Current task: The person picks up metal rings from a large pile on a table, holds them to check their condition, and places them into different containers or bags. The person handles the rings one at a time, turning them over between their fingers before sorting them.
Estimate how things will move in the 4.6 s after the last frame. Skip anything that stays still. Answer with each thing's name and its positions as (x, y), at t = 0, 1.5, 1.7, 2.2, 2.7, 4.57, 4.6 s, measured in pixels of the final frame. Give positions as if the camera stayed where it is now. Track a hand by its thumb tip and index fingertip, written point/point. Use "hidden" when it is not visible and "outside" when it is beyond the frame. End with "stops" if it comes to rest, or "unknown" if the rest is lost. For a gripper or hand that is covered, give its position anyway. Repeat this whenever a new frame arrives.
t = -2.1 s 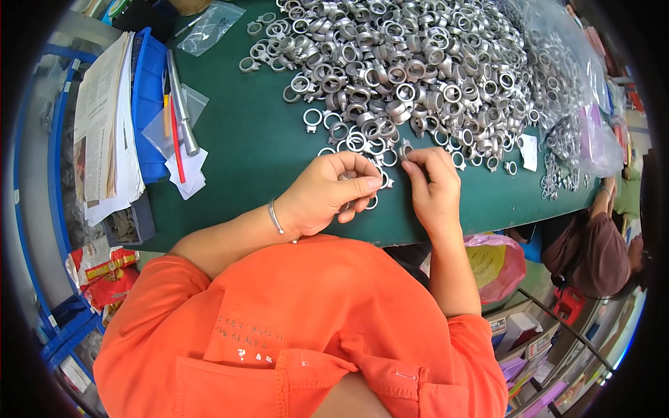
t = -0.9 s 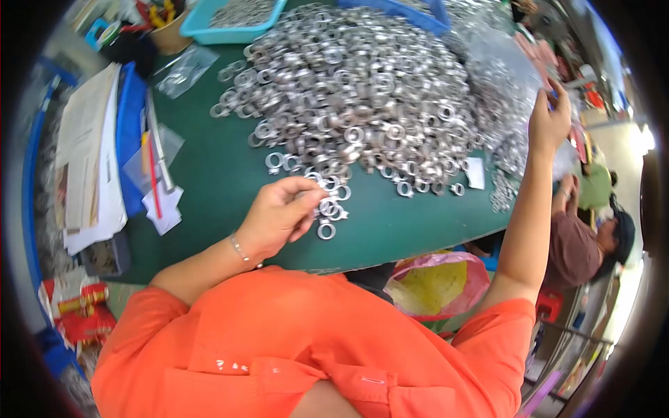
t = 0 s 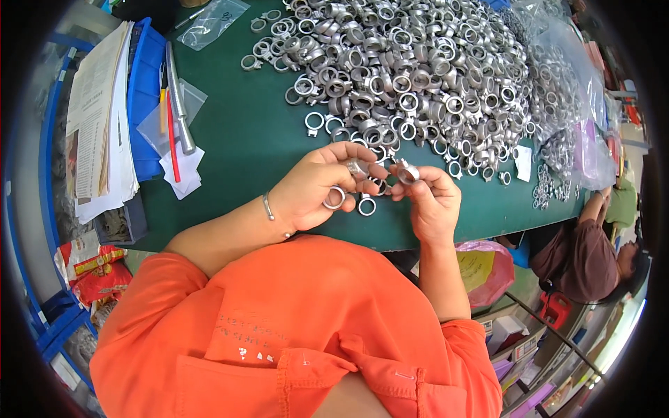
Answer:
silver metal ring: hidden (402, 143) (392, 168) (396, 180) hidden hidden hidden
left hand: (359, 161)/(374, 156) (371, 175)/(371, 177) (379, 177)/(381, 175) (379, 187)/(378, 178) (367, 172)/(372, 177) (378, 185)/(377, 176) (380, 184)/(380, 174)
right hand: (413, 182)/(409, 174) (406, 148)/(409, 143) (391, 181)/(396, 177) (402, 190)/(407, 165) (412, 141)/(410, 130) (399, 177)/(401, 170) (397, 182)/(399, 177)

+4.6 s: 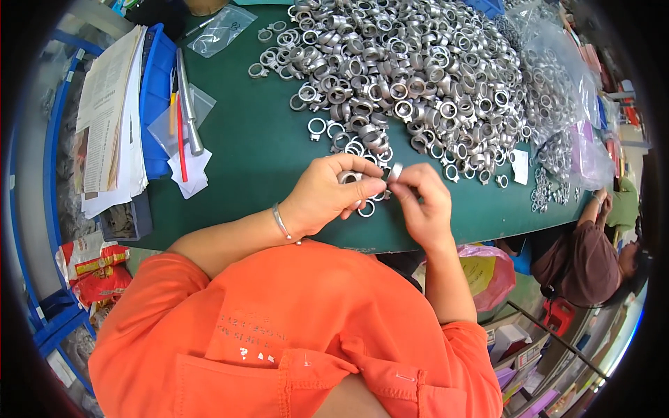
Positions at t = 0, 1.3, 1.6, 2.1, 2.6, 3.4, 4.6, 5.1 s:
bunch of silver metal rings: (349, 183) (321, 202) (355, 187) (347, 184) (331, 170) (333, 171) (352, 192) (323, 166)
silver metal ring: hidden (398, 151) (391, 187) (415, 186) hidden hidden hidden hidden
silver metal ring: hidden hidden hidden hidden (380, 151) (431, 178) hidden hidden
left hand: (380, 184)/(380, 176) (337, 179)/(345, 179) (382, 194)/(383, 193) (373, 192)/(374, 174) (358, 175)/(359, 173) (359, 179)/(358, 171) (372, 195)/(376, 180) (352, 168)/(349, 166)
right hand: (397, 184)/(398, 179) (395, 162)/(404, 155) (393, 198)/(400, 194) (423, 195)/(423, 171) (385, 164)/(387, 159) (443, 178)/(439, 164) (402, 195)/(397, 174) (374, 145)/(376, 135)

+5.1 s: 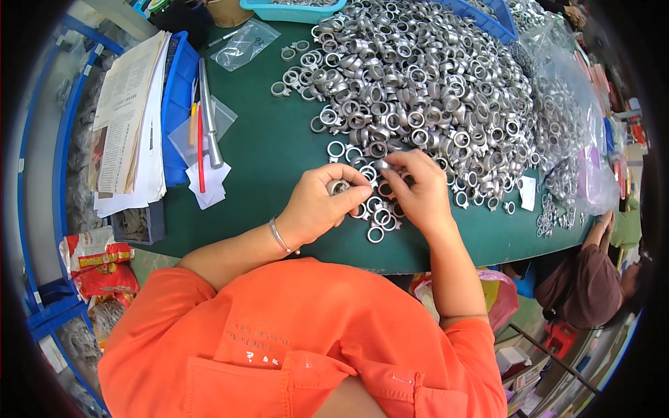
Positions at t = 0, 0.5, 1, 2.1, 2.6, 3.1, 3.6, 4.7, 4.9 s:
bunch of silver metal rings: (339, 188) (355, 201) (330, 181) (355, 202) (351, 207) (355, 208) (397, 215) (485, 304) (448, 295)
silver metal ring: (383, 166) (390, 190) hidden hidden hidden hidden hidden hidden hidden
left hand: (366, 192)/(363, 190) (378, 208)/(382, 198) (359, 184)/(357, 180) (380, 212)/(381, 201) (376, 215)/(382, 209) (384, 216)/(386, 209) (395, 233)/(399, 218) (414, 200)/(422, 196) (417, 189)/(424, 185)
right hand: (388, 170)/(390, 160) (404, 191)/(396, 183) (410, 183)/(412, 187) (396, 199)/(399, 188) (383, 222)/(391, 195) (391, 211)/(395, 195) (416, 175)/(369, 186) (499, 303)/(498, 295) (457, 294)/(454, 289)

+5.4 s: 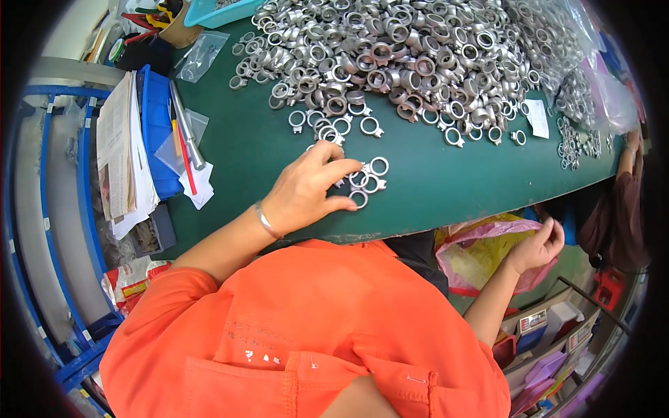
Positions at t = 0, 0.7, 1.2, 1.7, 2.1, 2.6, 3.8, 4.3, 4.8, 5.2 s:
silver metal ring: (378, 166) (386, 135) (377, 160) (373, 163) (369, 157) hidden hidden hidden hidden hidden
silver metal ring: hidden hidden (394, 146) (394, 146) (394, 146) (394, 146) (402, 161) (369, 169) hidden hidden
bunch of silver metal rings: hidden hidden hidden hidden hidden hidden hidden (342, 163) (327, 168) (341, 176)
left hand: (351, 201)/(359, 166) (351, 162)/(355, 152) (367, 174)/(368, 164) (369, 168)/(379, 155) (368, 173)/(368, 163) (364, 168)/(375, 169) (364, 164)/(370, 159) (364, 163)/(373, 153) (357, 172)/(359, 172) (365, 186)/(367, 175)
right hand: (551, 221)/(553, 222) (398, 144)/(395, 139) (385, 174)/(385, 172) (396, 173)/(393, 160) (406, 156)/(408, 141) (383, 181)/(377, 154) (399, 178)/(405, 167) (393, 179)/(404, 172) (381, 185)/(384, 176) (379, 189)/(384, 172)

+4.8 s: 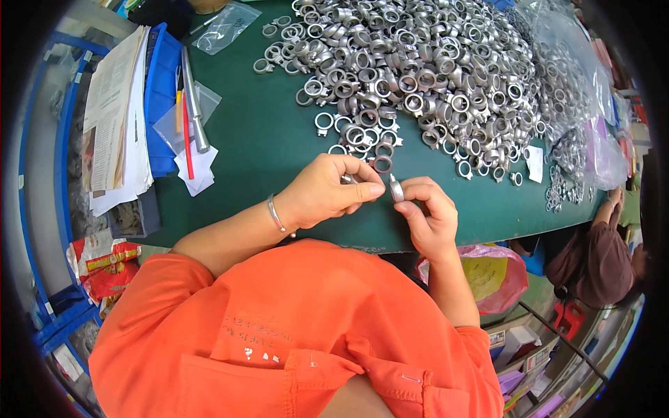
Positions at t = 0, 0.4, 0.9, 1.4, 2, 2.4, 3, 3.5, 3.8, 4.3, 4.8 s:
silver metal ring: (383, 164) (383, 164) (383, 163) (392, 181) hidden hidden hidden hidden hidden hidden hidden
silver metal ring: (384, 150) (384, 150) (384, 150) (384, 150) (385, 151) (387, 176) (387, 175) (393, 186) (430, 178) hidden hidden
silver metal ring: hidden hidden hidden hidden hidden (389, 139) (389, 139) (389, 139) (389, 139) (387, 164) (393, 183)
bunch of silver metal rings: (349, 180) (363, 191) (335, 170) (354, 182) (341, 170) (350, 178) (348, 177) (347, 176) (335, 170) (341, 170) (350, 188)
left hand: (380, 189)/(380, 189) (385, 205)/(390, 194) (364, 176)/(360, 169) (379, 192)/(379, 184) (368, 176)/(366, 164) (379, 185)/(378, 175) (379, 186)/(380, 182) (373, 187)/(372, 175) (364, 178)/(359, 171) (374, 180)/(372, 171) (377, 190)/(381, 182)
right hand: (396, 204)/(402, 197) (396, 209)/(408, 195) (391, 167)/(399, 164) (407, 182)/(403, 173) (391, 155)/(401, 154) (390, 185)/(391, 174) (387, 191)/(393, 186) (390, 199)/(394, 173) (438, 180)/(440, 161) (390, 179)/(393, 170) (396, 193)/(396, 166)

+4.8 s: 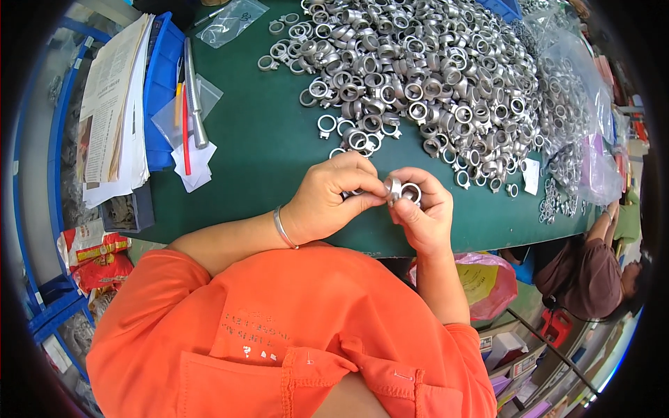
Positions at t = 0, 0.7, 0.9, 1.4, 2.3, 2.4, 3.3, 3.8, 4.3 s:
silver metal ring: hidden hidden (379, 155) (379, 184) hidden hidden hidden hidden hidden
silver metal ring: hidden hidden hidden hidden (378, 157) (379, 166) (405, 184) hidden hidden
silver metal ring: hidden hidden hidden hidden hidden hidden hidden (382, 153) (393, 179)
bunch of silver metal rings: (350, 193) (343, 221) (338, 213) (344, 192) (322, 170) (330, 181) (317, 169) (325, 183) (333, 197)
left hand: (376, 196)/(381, 188) (357, 190)/(366, 203) (355, 192)/(358, 199) (370, 197)/(370, 191) (342, 154)/(344, 154) (354, 171)/(355, 169) (340, 153)/(341, 154) (353, 212)/(351, 200) (346, 173)/(339, 185)
right hand: (395, 200)/(396, 174) (362, 165)/(368, 155) (375, 170)/(380, 161) (398, 183)/(398, 167) (378, 173)/(383, 164) (378, 180)/(381, 172) (399, 193)/(407, 174) (378, 163)/(387, 160) (394, 190)/(398, 175)

